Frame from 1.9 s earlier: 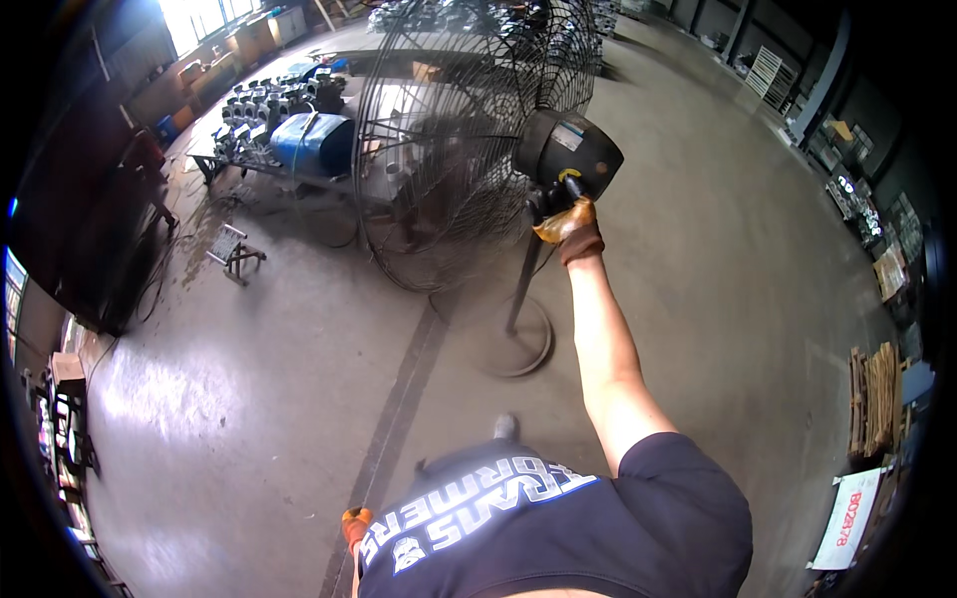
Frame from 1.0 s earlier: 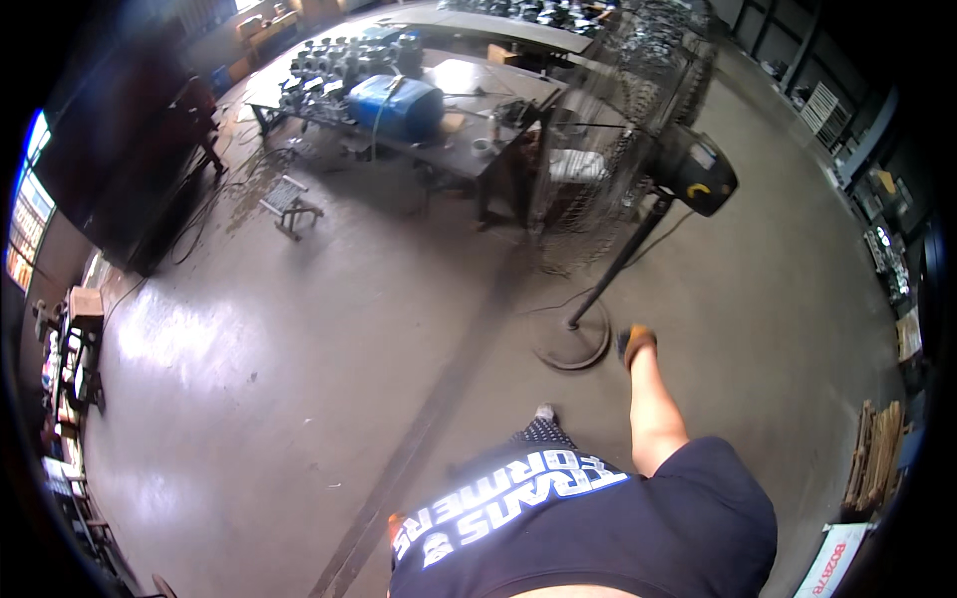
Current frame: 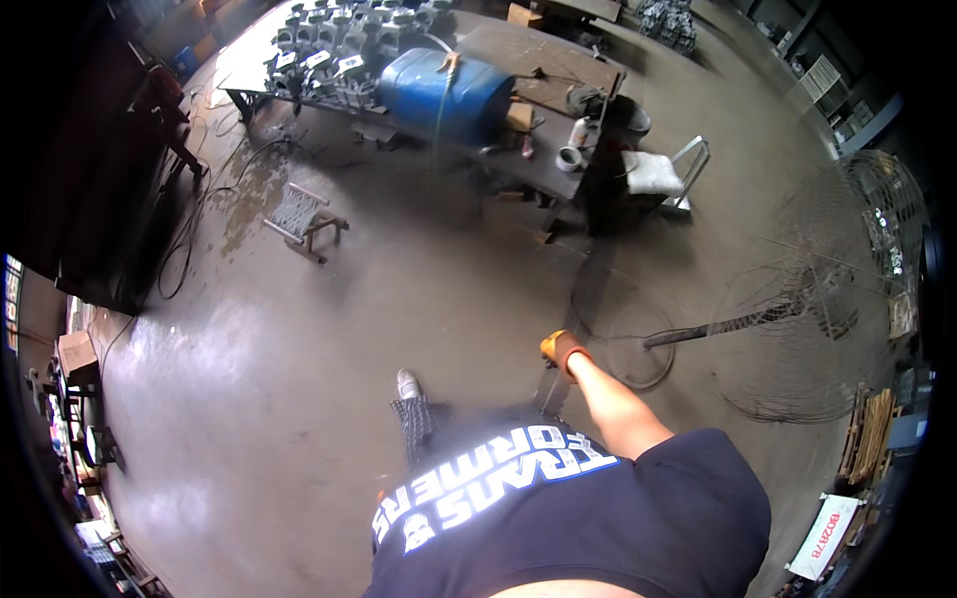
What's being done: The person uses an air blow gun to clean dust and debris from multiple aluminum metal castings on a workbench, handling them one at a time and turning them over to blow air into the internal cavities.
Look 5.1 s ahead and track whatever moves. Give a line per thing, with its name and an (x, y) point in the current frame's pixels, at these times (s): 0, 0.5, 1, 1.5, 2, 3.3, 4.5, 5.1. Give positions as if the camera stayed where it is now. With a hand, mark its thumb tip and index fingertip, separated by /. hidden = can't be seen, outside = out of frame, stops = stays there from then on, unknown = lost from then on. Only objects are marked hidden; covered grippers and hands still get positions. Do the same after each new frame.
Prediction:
orange air blow gun with long nozzle: (450, 69) (450, 69) (450, 69) (450, 69) (450, 69) (354, 59) (349, 66) (336, 63)
left hand: (392, 480)/(391, 479) (305, 338)/(306, 338) (313, 209)/(313, 214) (318, 165)/(319, 162) (376, 118)/(384, 115) (388, 38)/(392, 45) (349, 86)/(366, 76) (343, 90)/(351, 89)
right hand: (545, 357)/(545, 357) (492, 337)/(495, 344) (468, 185)/(468, 192) (449, 101)/(454, 109) (389, 239)/(391, 244) (345, 69)/(357, 72) (342, 75)/(352, 76) (324, 84)/(346, 88)

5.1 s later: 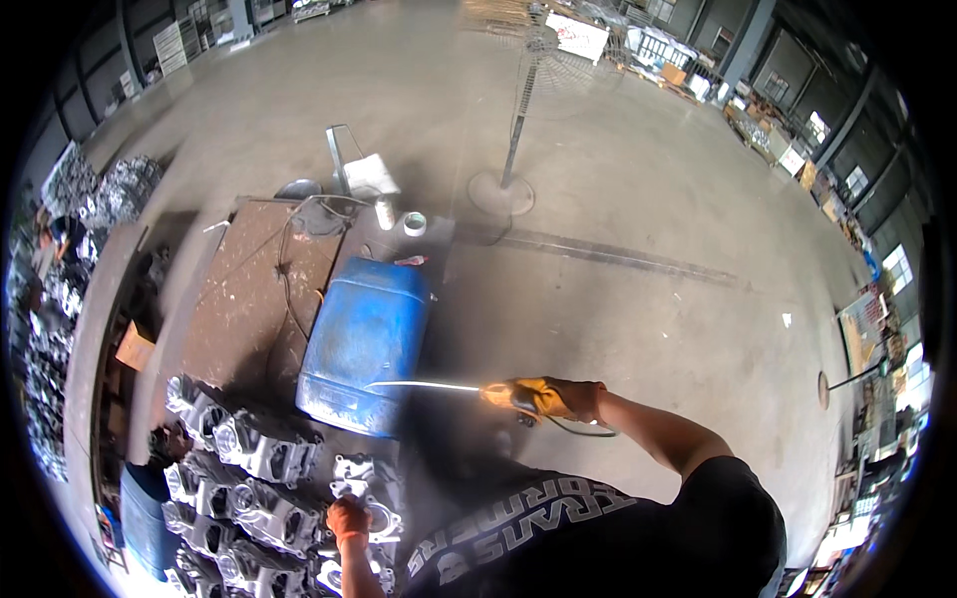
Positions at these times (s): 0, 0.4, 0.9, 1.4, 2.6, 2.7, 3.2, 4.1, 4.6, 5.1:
orange air blow gun with long nozzle: (505, 395) (548, 362) (478, 345) (424, 337) (531, 348) (535, 351) (478, 350) (460, 348) (457, 351) (478, 363)
aluminum engine casting: (368, 496) (352, 435) (350, 303) (345, 311) (352, 323) (348, 339) (344, 355) stops
left hand: (365, 512)/(355, 504) (315, 433)/(311, 426) (359, 335)/(348, 332) (355, 343)/(342, 344) (329, 310)/(323, 298) (318, 320)/(312, 306) (316, 352)/(295, 319) (327, 363)/(299, 310) stops
right hand: (527, 411)/(507, 388) (568, 376)/(554, 353) (515, 352)/(495, 332) (447, 330)/(438, 334) (544, 353)/(539, 362) (547, 353)/(540, 368) (498, 344)/(491, 363) (473, 348)/(475, 361) (479, 344)/(470, 354) (501, 356)/(488, 370)

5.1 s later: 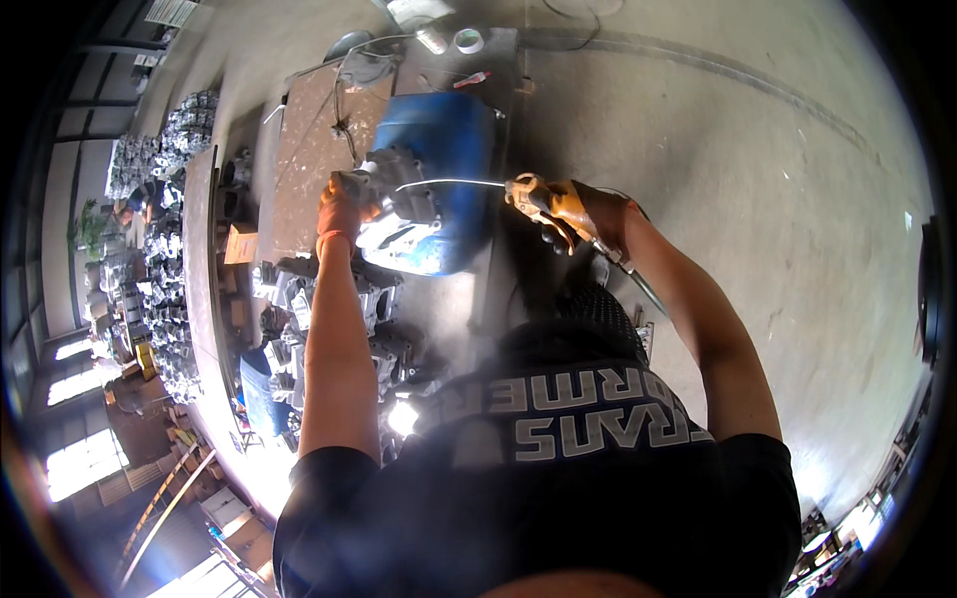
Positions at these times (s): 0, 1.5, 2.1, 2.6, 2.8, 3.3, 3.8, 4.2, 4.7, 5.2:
orange air blow gun with long nozzle: (526, 194) (531, 219) (542, 168) (501, 165) (502, 178) (504, 181) (526, 182) (534, 198) (551, 199) (556, 180)
left hand: (373, 209)/(338, 172) (374, 212)/(335, 171) (374, 210)/(336, 171) (375, 213)/(336, 173) (375, 212)/(335, 172) (377, 213)/(335, 174) (377, 213)/(336, 175) (377, 208)/(338, 169) (355, 184)/(342, 186) (358, 196)/(333, 184)
right hand: (532, 192)/(525, 206) (542, 219)/(540, 240) (540, 177)/(535, 190) (498, 171)/(495, 184) (502, 179)/(500, 192) (500, 178)/(494, 193) (528, 180)/(523, 193) (544, 196)/(539, 214) (554, 223)/(550, 218) (559, 179)/(556, 196)

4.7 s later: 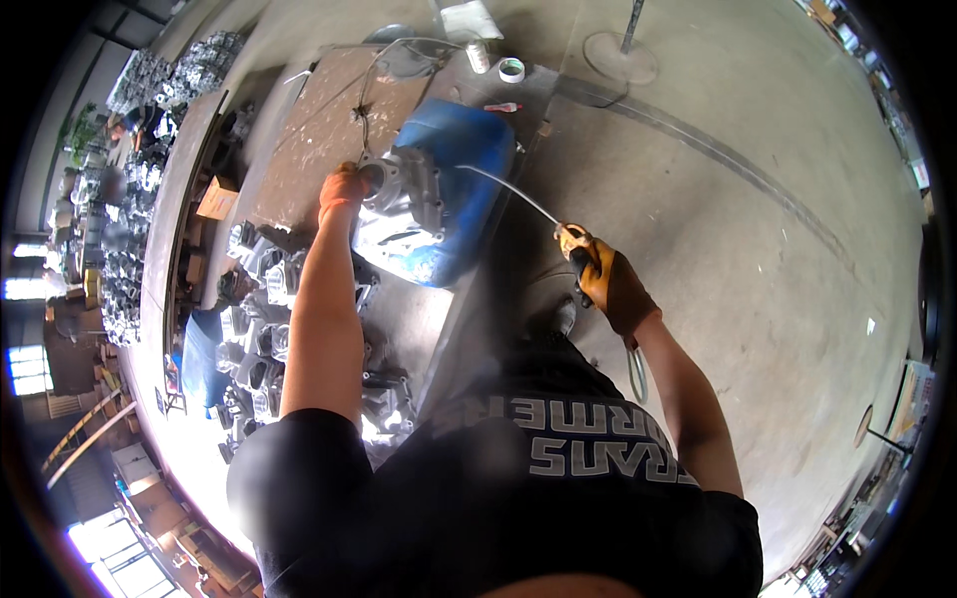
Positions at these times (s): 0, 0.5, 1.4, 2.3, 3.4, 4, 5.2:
orange air blow gun with long nozzle: (573, 241) (578, 225) (561, 208) (555, 216) (542, 257) (547, 254) (560, 259)
left hand: (370, 173)/(354, 171) (371, 185)/(347, 166) (374, 202)/(354, 161) unknown
right hand: (572, 263)/(564, 258) (582, 224)/(572, 239) (554, 208)/(541, 219) (550, 227)/(542, 241) (545, 255)/(532, 268) (549, 250)/(534, 266) (566, 260)/(553, 274)

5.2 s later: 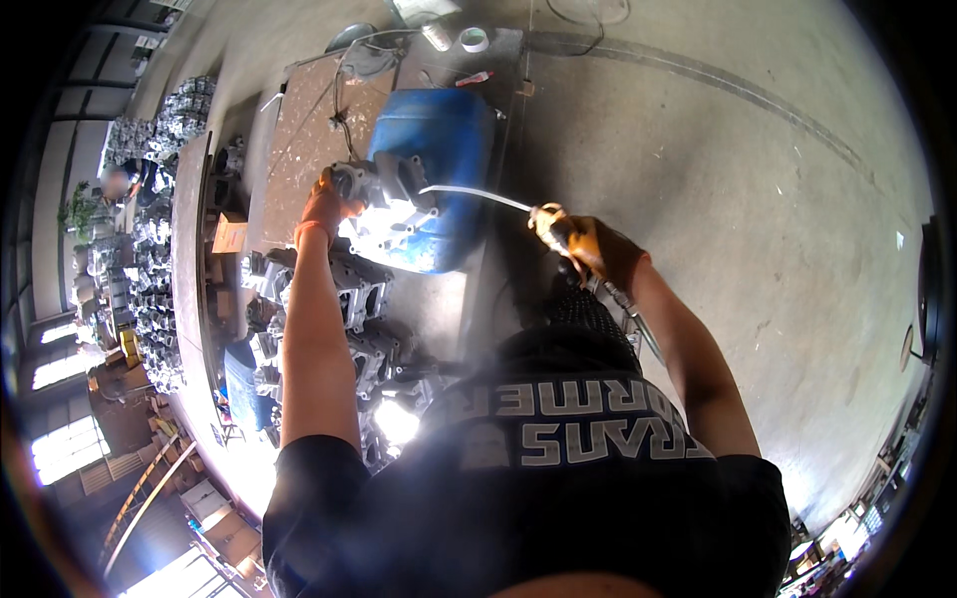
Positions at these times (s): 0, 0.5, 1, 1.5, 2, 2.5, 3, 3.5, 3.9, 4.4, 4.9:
orange air blow gun with long nozzle: (549, 223) (527, 179) (555, 231) (546, 219) (541, 227) (554, 220) (502, 169) (551, 189) (530, 176) (536, 165) (523, 196)
right hand: (554, 223)/(546, 239) (528, 182)/(519, 195) (559, 239)/(555, 246) (548, 212)/(537, 233) (548, 225)/(539, 242) (557, 227)/(550, 238) (511, 181)/(503, 181) (553, 223)/(553, 215) (525, 183)/(518, 195) (533, 171)/(528, 183) (530, 189)/(523, 208)

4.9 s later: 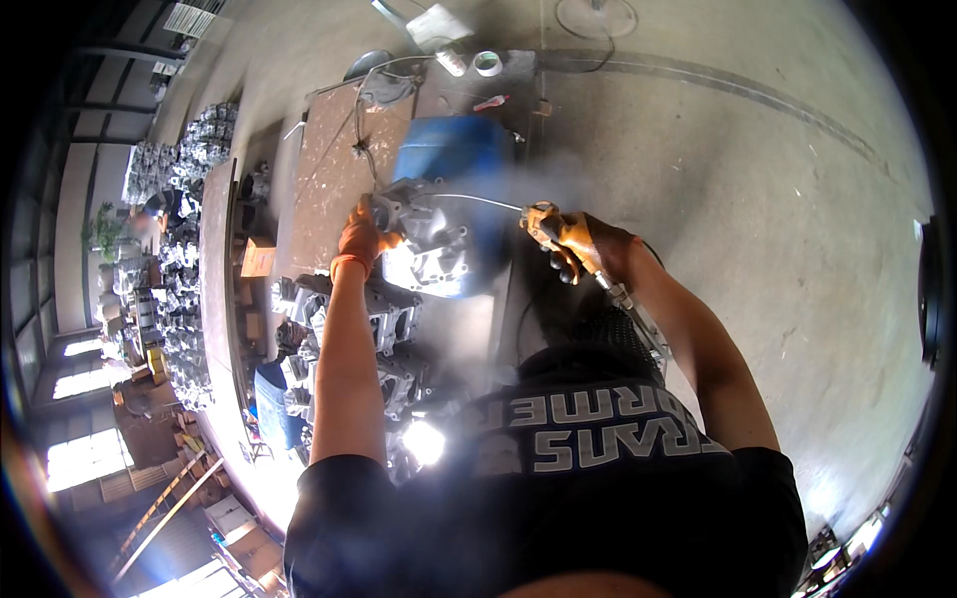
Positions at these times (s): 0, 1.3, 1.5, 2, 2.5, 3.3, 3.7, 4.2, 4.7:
orange air blow gun with long nozzle: (541, 223) (528, 223) (540, 231) (567, 274) (550, 205) (496, 265) (581, 194) (582, 197) (605, 181)
aluminum engine casting: hidden (423, 231) (427, 231) (423, 235) (423, 213) (420, 215) (414, 209) (397, 175) (402, 158)
right hand: (547, 216)/(542, 234) (540, 223)/(538, 213) (549, 235)/(546, 235) (581, 284)/(582, 269) (575, 221)/(572, 206) (536, 271)/(518, 248) (601, 222)/(589, 199) (581, 205)/(585, 212) (603, 187)/(613, 209)

